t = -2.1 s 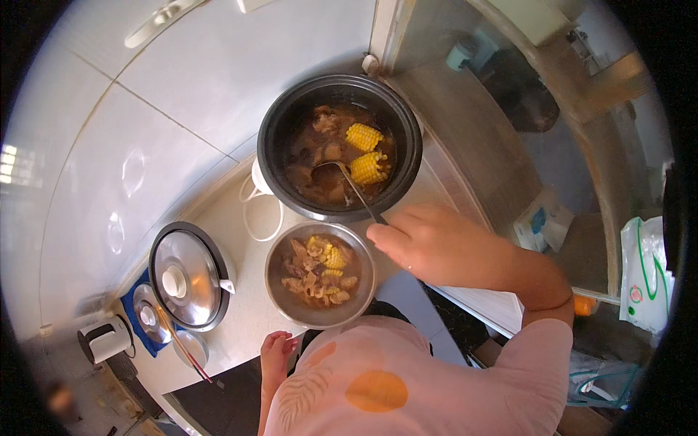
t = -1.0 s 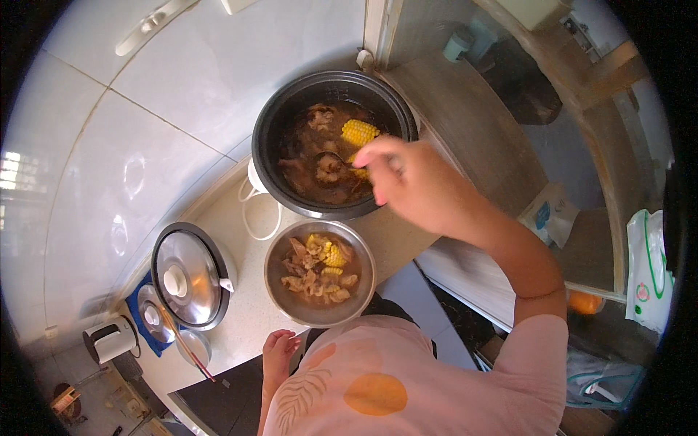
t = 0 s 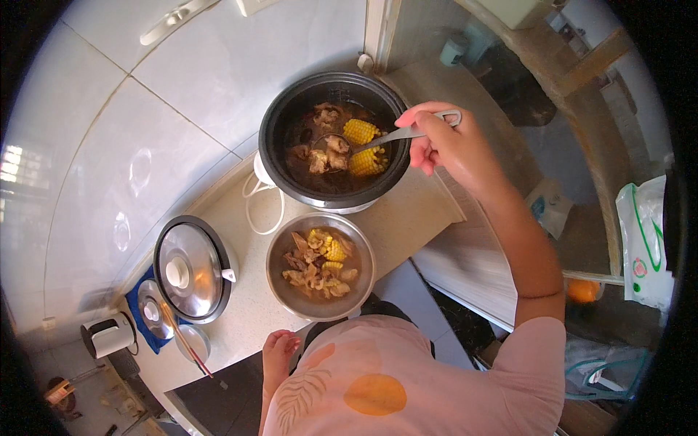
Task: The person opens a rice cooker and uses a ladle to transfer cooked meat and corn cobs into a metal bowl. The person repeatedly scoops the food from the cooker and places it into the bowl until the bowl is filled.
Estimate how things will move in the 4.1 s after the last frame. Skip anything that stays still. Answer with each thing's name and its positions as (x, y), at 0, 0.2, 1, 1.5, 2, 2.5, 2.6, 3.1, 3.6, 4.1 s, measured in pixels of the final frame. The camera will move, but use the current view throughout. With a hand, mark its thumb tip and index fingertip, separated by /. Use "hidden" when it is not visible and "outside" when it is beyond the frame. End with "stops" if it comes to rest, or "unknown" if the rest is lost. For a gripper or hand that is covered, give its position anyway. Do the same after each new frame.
metal ladle: (376, 142) (379, 143) (349, 261) (323, 278) (320, 305) (343, 168) (346, 177) (371, 153) (394, 165) (349, 265)
left hand: (285, 335)/(287, 332) (285, 336)/(287, 333) (287, 345)/(290, 341) (291, 348)/(293, 345) (295, 343)/(297, 340) (292, 338)/(294, 335) (290, 338)/(292, 334) (288, 337)/(289, 333) (291, 337)/(293, 333) (293, 341)/(296, 337)
right hand: (420, 118)/(403, 126) (428, 112)/(410, 121) (392, 237)/(378, 243) (369, 313)/(352, 304) (369, 329)/(350, 323) (390, 180)/(379, 174) (371, 185)/(366, 179) (419, 123)/(400, 131) (476, 123)/(447, 130) (392, 243)/(378, 247)

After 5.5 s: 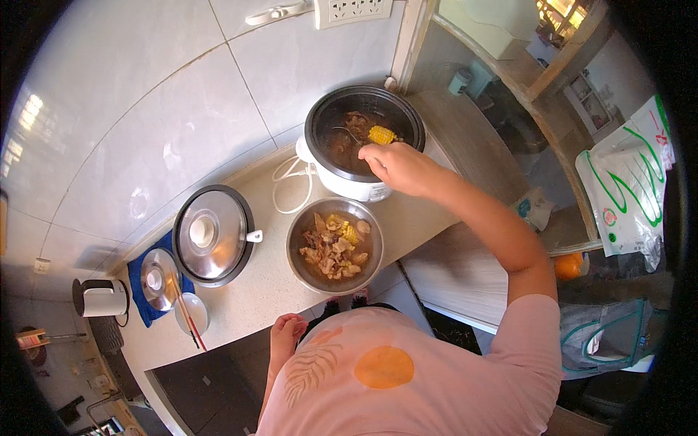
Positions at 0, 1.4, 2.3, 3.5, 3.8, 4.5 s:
metal ladle: (357, 142) (378, 199) (368, 179) (396, 129) (405, 134) (366, 223)
right hand: (370, 157)/(365, 152) (421, 171)/(408, 179) (430, 155)/(411, 162) (434, 104)/(422, 112) (450, 107)/(437, 114) (395, 216)/(384, 220)

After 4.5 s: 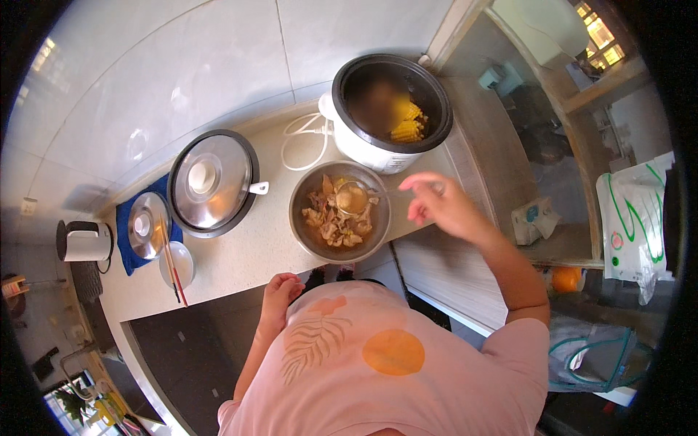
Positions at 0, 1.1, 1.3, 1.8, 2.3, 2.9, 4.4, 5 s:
metal ladle: (384, 192) (399, 108) (397, 107) (414, 111) (421, 111) (440, 104) (390, 190) (423, 108)
right hand: (417, 190)/(404, 192) (410, 124)/(403, 118) (398, 133)/(395, 127) (432, 115)/(422, 113) (435, 108)/(423, 109) (485, 97)/(468, 97) (443, 184)/(426, 186) (434, 128)/(430, 121)

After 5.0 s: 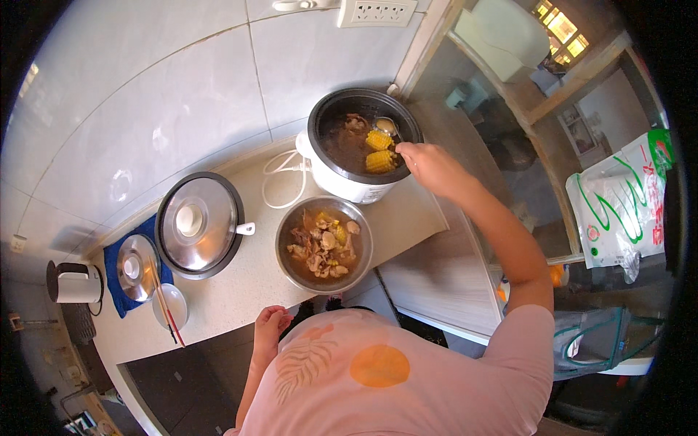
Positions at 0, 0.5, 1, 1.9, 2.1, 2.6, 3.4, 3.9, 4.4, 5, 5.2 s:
metal ladle: (395, 138) (403, 137) (398, 144) (408, 136) (410, 132) (354, 213) (324, 230) (412, 134) (408, 151) (414, 141) (413, 146)
corn cob piece: (378, 140) (356, 145) (352, 147) (368, 134) (365, 127) (319, 219) (305, 222) stops
corn cob piece: (381, 161) (381, 161) (381, 161) (381, 161) (381, 161) (381, 161) (381, 161) (381, 161) (381, 161) (370, 140) (374, 145)
right hand: (407, 156)/(403, 149) (430, 122)/(419, 125) (422, 130)/(412, 134) (449, 119)/(437, 121) (471, 112)/(455, 116) (384, 190)/(373, 198) (361, 268)/(350, 262) (441, 145)/(430, 139) (427, 136)/(418, 146) (452, 123)/(438, 129) (452, 127)/(438, 132)

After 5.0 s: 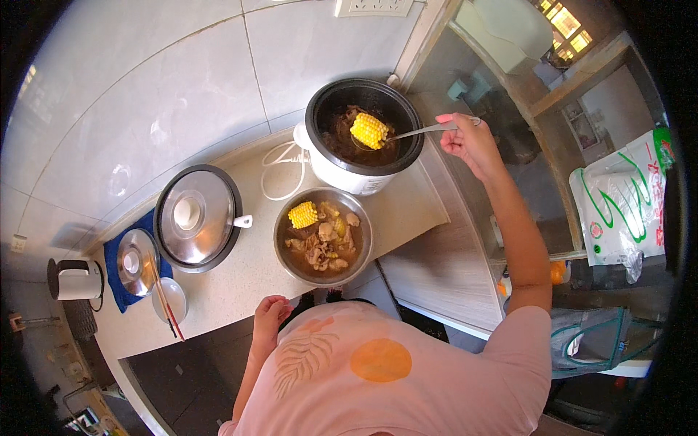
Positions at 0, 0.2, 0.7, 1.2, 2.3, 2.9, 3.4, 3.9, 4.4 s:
metal ladle: (414, 132) (414, 138) (414, 140) (348, 231) (325, 246) (361, 214) (411, 140) stops
corn cob piece: (370, 131) (374, 137) (355, 143) (315, 240) (292, 244) stops
left hand: (280, 301)/(283, 299) (279, 302)/(282, 299) (282, 305)/(284, 303) (280, 307)/(283, 304) (284, 303)/(287, 302) (294, 293)/(302, 295) (296, 278)/(305, 285) (274, 264)/(281, 274) (265, 271)/(275, 279)
right hand: (454, 115)/(439, 120) (453, 118)/(439, 123) (483, 118)/(460, 121) (363, 218)/(355, 225) (339, 254)/(343, 248) (405, 198)/(390, 205) (428, 159)/(417, 146) (424, 140)/(418, 145) (450, 127)/(435, 131)

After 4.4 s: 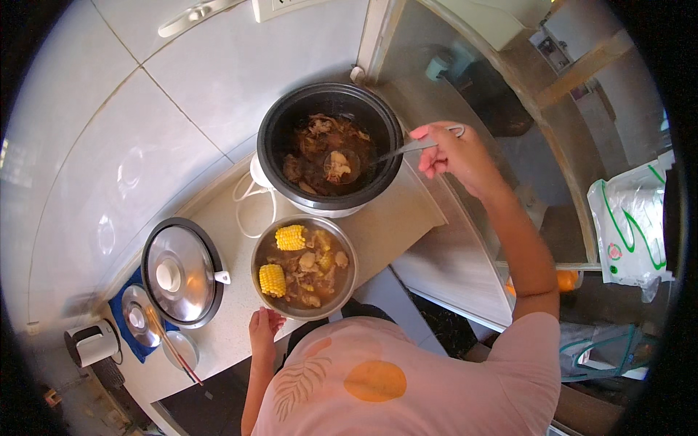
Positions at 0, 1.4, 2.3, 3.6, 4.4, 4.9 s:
metal ladle: (390, 154) (348, 256) (352, 204) (367, 153) (372, 144) (377, 163)
left hand: (260, 307)/(273, 312) (271, 328)/(282, 331) (270, 327)/(281, 331) stops
right hand: (432, 130)/(415, 137) (395, 225)/(379, 231) (424, 190)/(400, 190) (387, 186)/(382, 173) (395, 184)/(387, 169) (408, 155)/(397, 163)

